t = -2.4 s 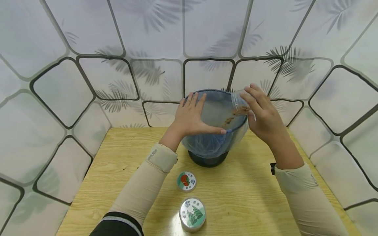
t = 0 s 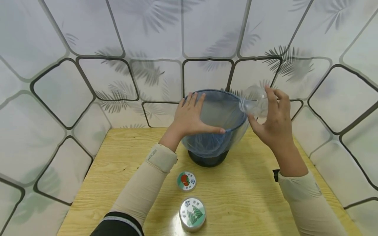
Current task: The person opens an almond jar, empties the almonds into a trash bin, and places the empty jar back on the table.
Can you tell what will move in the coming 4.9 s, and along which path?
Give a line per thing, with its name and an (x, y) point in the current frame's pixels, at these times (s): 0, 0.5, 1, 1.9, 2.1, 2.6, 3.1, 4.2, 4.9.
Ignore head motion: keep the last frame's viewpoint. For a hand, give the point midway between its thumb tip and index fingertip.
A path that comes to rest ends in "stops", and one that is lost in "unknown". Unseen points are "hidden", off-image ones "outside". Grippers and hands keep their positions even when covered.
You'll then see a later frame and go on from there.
clear plastic jar without lid: (254, 102) (262, 107) (263, 112) (267, 121) (267, 124) (265, 131) (261, 137) (250, 151) (243, 161)
right hand: (258, 101) (262, 104) (263, 108) (268, 118) (268, 120) (265, 127) (260, 134) (249, 149) (242, 160)

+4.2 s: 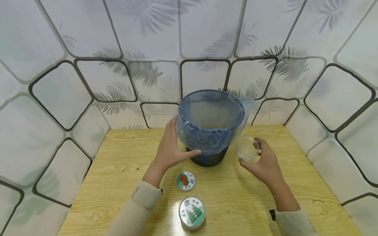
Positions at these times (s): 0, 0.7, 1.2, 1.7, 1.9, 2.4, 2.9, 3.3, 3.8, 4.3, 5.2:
clear plastic jar without lid: (247, 150) (242, 159) (240, 163) (239, 167) stops
left hand: (189, 132) (190, 141) (190, 145) (189, 150) (189, 151) (189, 152) (191, 155) (192, 160) (194, 168) (197, 172) (203, 186)
right hand: (247, 148) (241, 158) (238, 160) (236, 165) (237, 166) (237, 168) (238, 167) (237, 165) (232, 165) (231, 166) (224, 170)

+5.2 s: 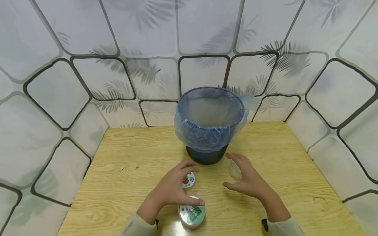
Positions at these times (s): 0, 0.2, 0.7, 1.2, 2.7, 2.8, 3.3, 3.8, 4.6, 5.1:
left hand: (202, 185) (202, 186) (202, 191) (201, 195) (200, 200) (200, 201) (199, 204) (201, 209) (201, 212) (200, 214)
right hand: (224, 169) (222, 170) (219, 174) (215, 180) (203, 197) (203, 198) (202, 203) (198, 207) (196, 210) (195, 210)

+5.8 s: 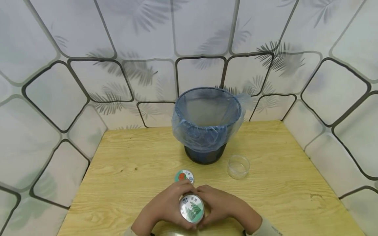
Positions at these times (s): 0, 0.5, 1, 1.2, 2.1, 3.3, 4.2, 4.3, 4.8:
nut jar with green-and-white lid: (193, 210) (193, 205) (195, 198) (196, 193) (198, 189) (208, 184) stops
left hand: (198, 212) (199, 208) (201, 198) (201, 193) (203, 189) (204, 183) (207, 182) stops
right hand: (193, 210) (194, 206) (195, 199) (195, 194) (199, 191) (206, 184) stops

